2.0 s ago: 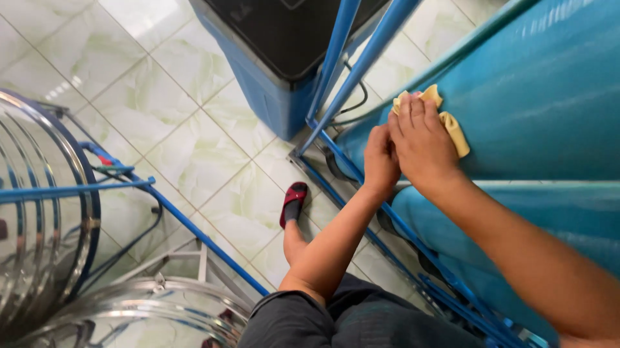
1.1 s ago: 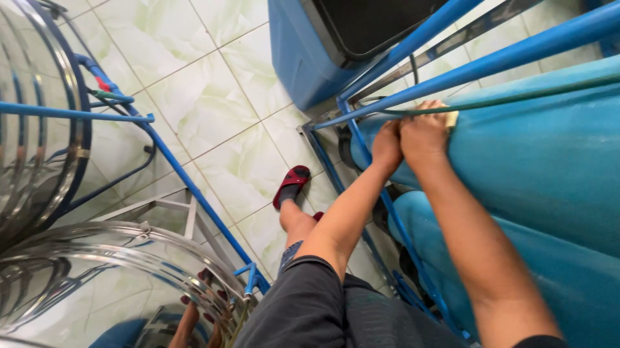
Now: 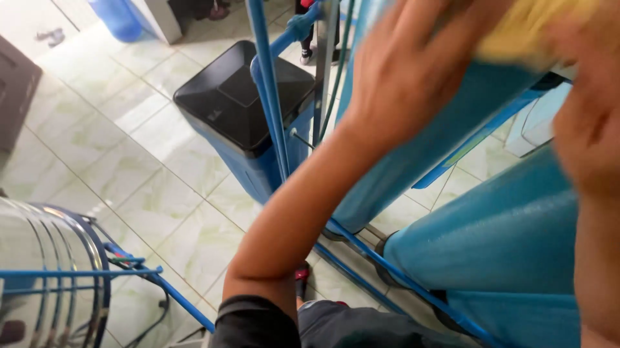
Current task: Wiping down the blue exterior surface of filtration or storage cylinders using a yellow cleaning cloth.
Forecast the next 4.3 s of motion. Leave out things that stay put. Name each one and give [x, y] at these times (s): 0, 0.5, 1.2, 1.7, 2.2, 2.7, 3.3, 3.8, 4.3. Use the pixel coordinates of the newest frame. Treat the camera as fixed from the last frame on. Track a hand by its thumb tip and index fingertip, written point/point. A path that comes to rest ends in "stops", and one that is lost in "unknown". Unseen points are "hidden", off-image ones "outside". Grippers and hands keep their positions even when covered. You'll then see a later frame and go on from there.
yellow cleaning cloth: [528, 34] [600, 69] outside outside outside outside outside outside outside
left hand: [463, 47]/[483, 15] [525, 101]/[587, 69] outside [495, 195]/[513, 189] outside outside outside outside outside

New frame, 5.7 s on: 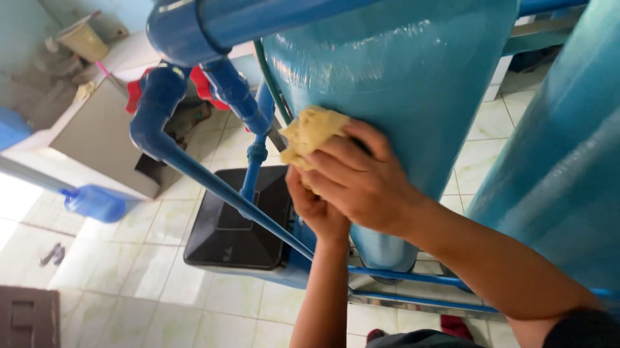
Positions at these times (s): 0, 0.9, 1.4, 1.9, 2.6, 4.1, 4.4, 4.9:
yellow cleaning cloth: [313, 135] [490, 148] [306, 159] [400, 186] [485, 159] [489, 179] [422, 185] [343, 187]
left hand: [339, 174]/[300, 158] [449, 201]/[463, 181] [330, 215]/[318, 197] [422, 216]/[427, 207] [466, 207]/[472, 189] [503, 224]/[503, 203] [440, 240]/[433, 218] [375, 232]/[371, 222]
right hand: [314, 183]/[304, 169] [468, 177]/[475, 183] [300, 207]/[297, 199] [419, 227]/[413, 225] [470, 187]/[475, 199] [498, 198]/[501, 202] [433, 227]/[430, 228] [346, 227]/[344, 225]

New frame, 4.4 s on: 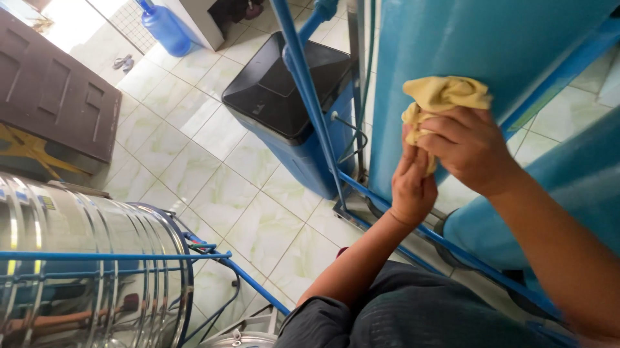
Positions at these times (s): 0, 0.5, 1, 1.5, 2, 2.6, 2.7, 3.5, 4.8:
yellow cleaning cloth: [441, 100] [369, 89] [461, 146] [408, 123] [369, 108] [381, 144] [437, 155] outside outside
left hand: [426, 165]/[432, 139] [375, 146]/[377, 136] [466, 186]/[474, 175] [397, 155]/[394, 142] [364, 143]/[349, 124] [397, 159]/[386, 145] [442, 172]/[438, 154] outside [612, 145]/outside
right hand: [426, 142]/[422, 141] [351, 126]/[351, 124] [461, 169]/[459, 165] [401, 138]/[396, 136] [347, 129]/[347, 127] [390, 162]/[384, 161] [446, 174]/[436, 173] [579, 18]/outside [561, 116]/[568, 100]

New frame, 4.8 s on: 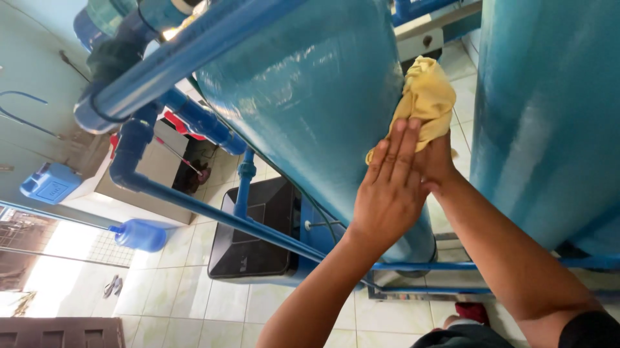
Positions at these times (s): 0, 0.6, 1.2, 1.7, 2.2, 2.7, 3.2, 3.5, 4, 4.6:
yellow cleaning cloth: [423, 102] [425, 111] [467, 123] [361, 51] hidden hidden hidden hidden [412, 206] [403, 102]
left hand: [435, 187]/[417, 150] [462, 149]/[417, 111] [436, 173]/[414, 135] [423, 143]/[403, 99] [392, 31]/outside [388, 141]/[391, 118] [396, 75]/[393, 51] [394, 114]/[393, 84] [396, 169]/[423, 132] [388, 171]/[388, 155]
right hand: [414, 147]/[409, 132] [398, 154]/[395, 145] [527, 91]/[492, 54] [361, 64]/[358, 15] [368, 27]/[371, 4] [376, 147]/[383, 129] [370, 83]/[385, 45] [384, 114]/[391, 93] [411, 186]/[409, 162] [378, 198]/[375, 173]

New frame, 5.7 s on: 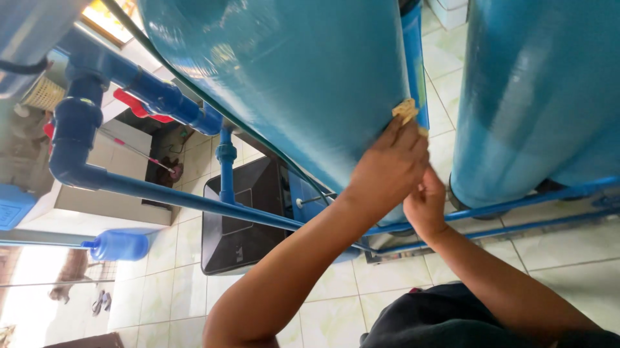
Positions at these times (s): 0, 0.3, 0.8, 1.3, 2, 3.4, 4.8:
yellow cleaning cloth: [407, 113] [413, 158] [413, 92] [414, 115] [379, 197] [397, 171] hidden
left hand: [413, 163]/[414, 148] [400, 199]/[404, 185] [442, 133]/[437, 124] [428, 146]/[426, 139] [373, 228]/[381, 218] [399, 203]/[400, 197] [396, 186]/[396, 173]
right hand: [406, 174]/[407, 162] [419, 202]/[417, 184] [397, 156]/[404, 133] [405, 161]/[411, 151] [349, 229]/[358, 221] [381, 207]/[383, 203] [374, 193]/[386, 180]

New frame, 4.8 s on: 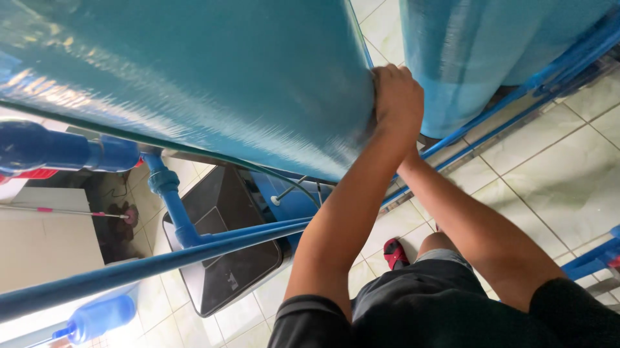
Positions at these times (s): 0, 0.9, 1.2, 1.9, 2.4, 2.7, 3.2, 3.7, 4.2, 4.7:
yellow cleaning cloth: hidden [310, 215] [314, 144] [322, 150] [262, 231] [327, 195] [158, 290] [166, 277] [222, 278] [247, 252]
left hand: [403, 100]/[395, 85] [321, 273]/[324, 261] [336, 192]/[331, 163] [325, 231]/[322, 215] [253, 314]/[240, 306] [362, 286]/[365, 336] [228, 280]/[176, 313] [224, 284]/[181, 302] [293, 266]/[248, 299] [299, 266]/[271, 292]
right hand: [373, 128]/[379, 108] [328, 246]/[331, 227] [341, 189]/[349, 160] [318, 213]/[321, 190] [304, 250]/[300, 239] [329, 208]/[308, 192] [203, 293]/[150, 288] [210, 280]/[178, 268] [258, 271]/[222, 277] [282, 218]/[250, 246]

